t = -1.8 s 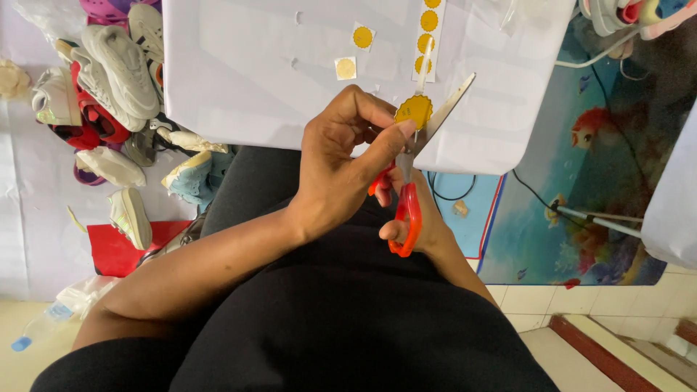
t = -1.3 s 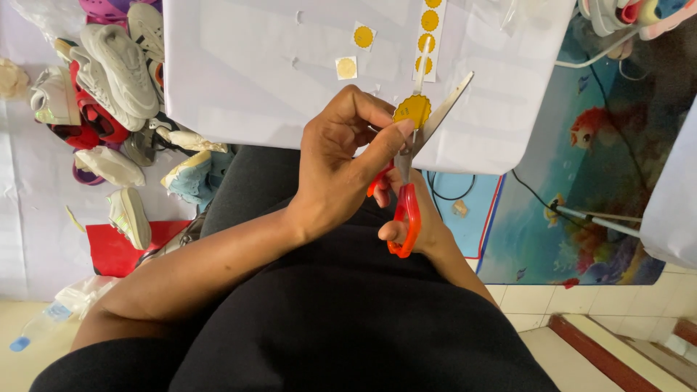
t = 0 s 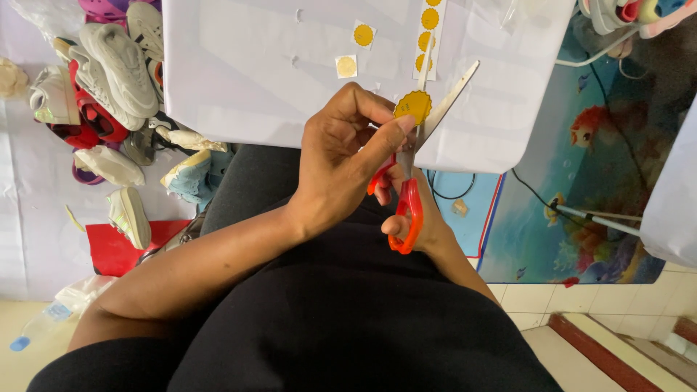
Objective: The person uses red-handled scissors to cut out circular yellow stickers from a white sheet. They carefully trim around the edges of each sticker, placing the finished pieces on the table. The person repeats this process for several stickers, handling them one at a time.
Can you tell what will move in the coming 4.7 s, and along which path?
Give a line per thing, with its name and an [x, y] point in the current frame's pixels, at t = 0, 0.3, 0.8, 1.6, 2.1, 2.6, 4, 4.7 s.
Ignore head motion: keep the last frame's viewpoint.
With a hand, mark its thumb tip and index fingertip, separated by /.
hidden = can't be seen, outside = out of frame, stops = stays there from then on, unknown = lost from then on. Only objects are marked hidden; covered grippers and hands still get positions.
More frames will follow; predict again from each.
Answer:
left hand: [408, 121]/[390, 130] [407, 120]/[388, 130] [407, 122]/[388, 131] [406, 119]/[387, 129] [407, 124]/[397, 85] [410, 129]/[406, 96] [406, 124]/[397, 90] [405, 122]/[406, 93]
right hand: [388, 227]/[374, 189] [392, 222]/[380, 193] [395, 222]/[374, 193] [392, 212]/[370, 189] [399, 210]/[367, 188] stops

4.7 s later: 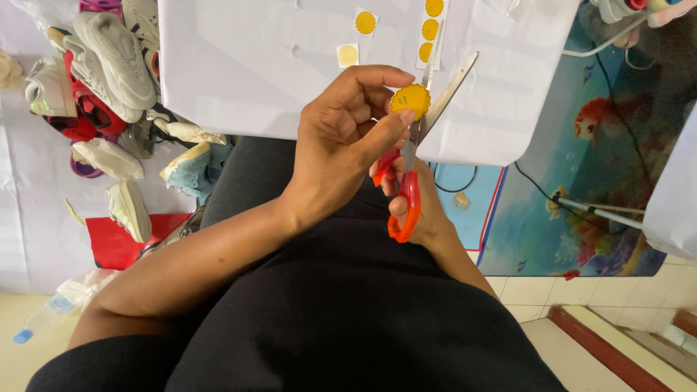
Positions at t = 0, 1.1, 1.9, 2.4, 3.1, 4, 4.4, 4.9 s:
left hand: [409, 114]/[410, 83] [409, 112]/[410, 80] [411, 114]/[409, 86] [412, 119]/[404, 95] [415, 122]/[402, 100] [398, 105]/[407, 87] [397, 104]/[412, 72] [398, 110]/[410, 80]
right hand: [403, 203]/[371, 177] [402, 204]/[370, 178] [398, 200]/[370, 178] [394, 198]/[386, 192] [394, 191]/[374, 176] [406, 192]/[375, 174] [399, 197]/[373, 175] [402, 200]/[372, 178]

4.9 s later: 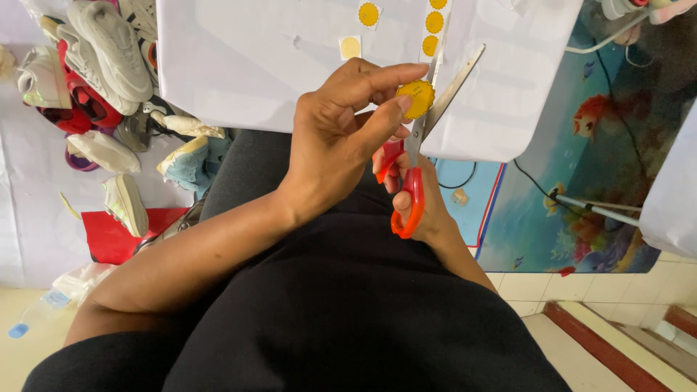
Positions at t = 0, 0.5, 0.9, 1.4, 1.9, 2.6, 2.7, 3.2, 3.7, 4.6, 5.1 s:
left hand: [405, 103]/[418, 72] [404, 104]/[420, 76] [404, 109]/[420, 80] [404, 109]/[420, 81] [403, 108]/[420, 80] [401, 106]/[420, 76] [402, 106]/[419, 75] [399, 106]/[420, 83] [405, 107]/[420, 86] [394, 92]/[401, 80] [394, 102]/[404, 88]

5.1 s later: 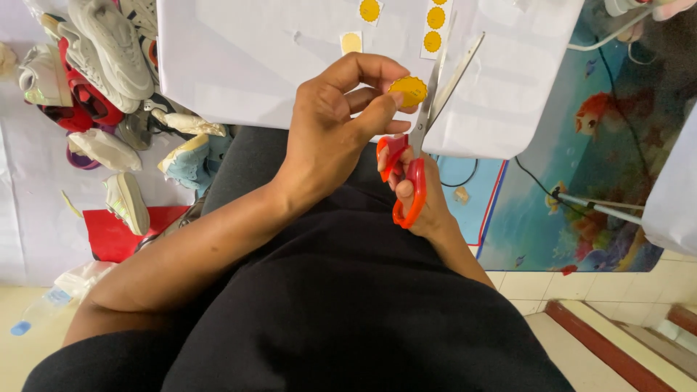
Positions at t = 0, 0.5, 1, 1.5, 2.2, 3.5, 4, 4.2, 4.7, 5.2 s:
right hand: [407, 183]/[378, 169] [401, 185]/[377, 172] [403, 190]/[377, 173] [402, 191]/[376, 174] [400, 192]/[375, 172] [397, 189]/[375, 174] [396, 183]/[376, 171] [396, 184]/[376, 171] [395, 180]/[378, 169] [393, 173]/[377, 168]

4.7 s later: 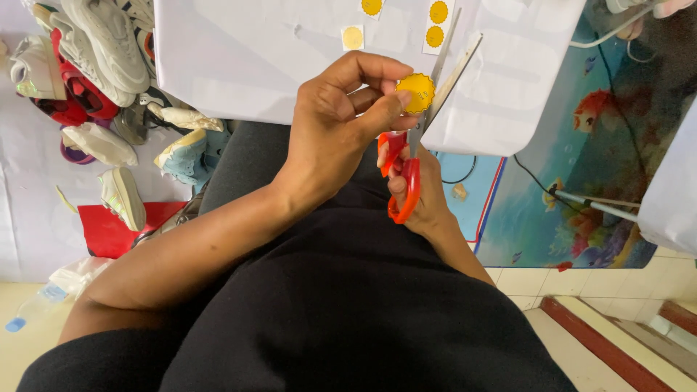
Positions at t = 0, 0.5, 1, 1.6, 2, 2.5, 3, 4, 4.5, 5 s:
red-handled scissors: [414, 135] [414, 133] [410, 139] [409, 140] [410, 139] [409, 131] [395, 110] [464, 93] stops
round yellow sticker: [415, 93] [416, 91] [411, 84] [414, 87] [414, 87] [407, 83] [297, 61] [298, 91] [337, 58] [373, 103]
left hand: [407, 95]/[412, 78] [408, 92]/[411, 79] [400, 87]/[400, 71] [407, 95]/[388, 90] [406, 95]/[388, 94] [399, 91]/[388, 83] [292, 60]/[282, 62] [300, 76]/[302, 89] [337, 68]/[341, 60] [361, 110]/[362, 115]
right hand: [398, 178]/[380, 166] [396, 170]/[378, 165] [399, 187]/[374, 168] [398, 190]/[373, 170] [400, 190]/[374, 170] [392, 165]/[378, 166] [396, 112]/[374, 149] [446, 124]/[467, 133] [451, 122]/[470, 117] [377, 112]/[371, 113]

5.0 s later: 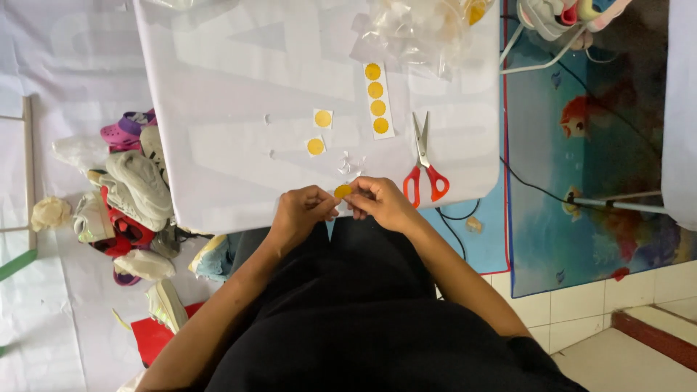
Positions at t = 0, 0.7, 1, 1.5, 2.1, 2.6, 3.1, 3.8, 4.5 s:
round yellow sticker: [343, 192] [421, 43] [419, 32] [421, 46] stops
white strip of four yellow stickers: [377, 99] [377, 99] [377, 99] [377, 99] [377, 99] [377, 99] [377, 99] [377, 99] [373, 128]
left hand: [334, 202]/[335, 205] [317, 198]/[313, 216] [324, 205]/[321, 221] [287, 200]/[289, 203] [294, 186]/[270, 158] [254, 191]/[240, 170] [271, 186]/[261, 169] [282, 188]/[275, 175] [313, 219]/[305, 236]
right hand: [347, 199]/[343, 200] [422, 54]/[415, 53] [416, 39]/[411, 42] [411, 82]/[413, 74] [320, 204]/[344, 156] [259, 144]/[259, 107] [340, 235]/[338, 194] [343, 181]/[360, 137] [366, 193]/[380, 159]

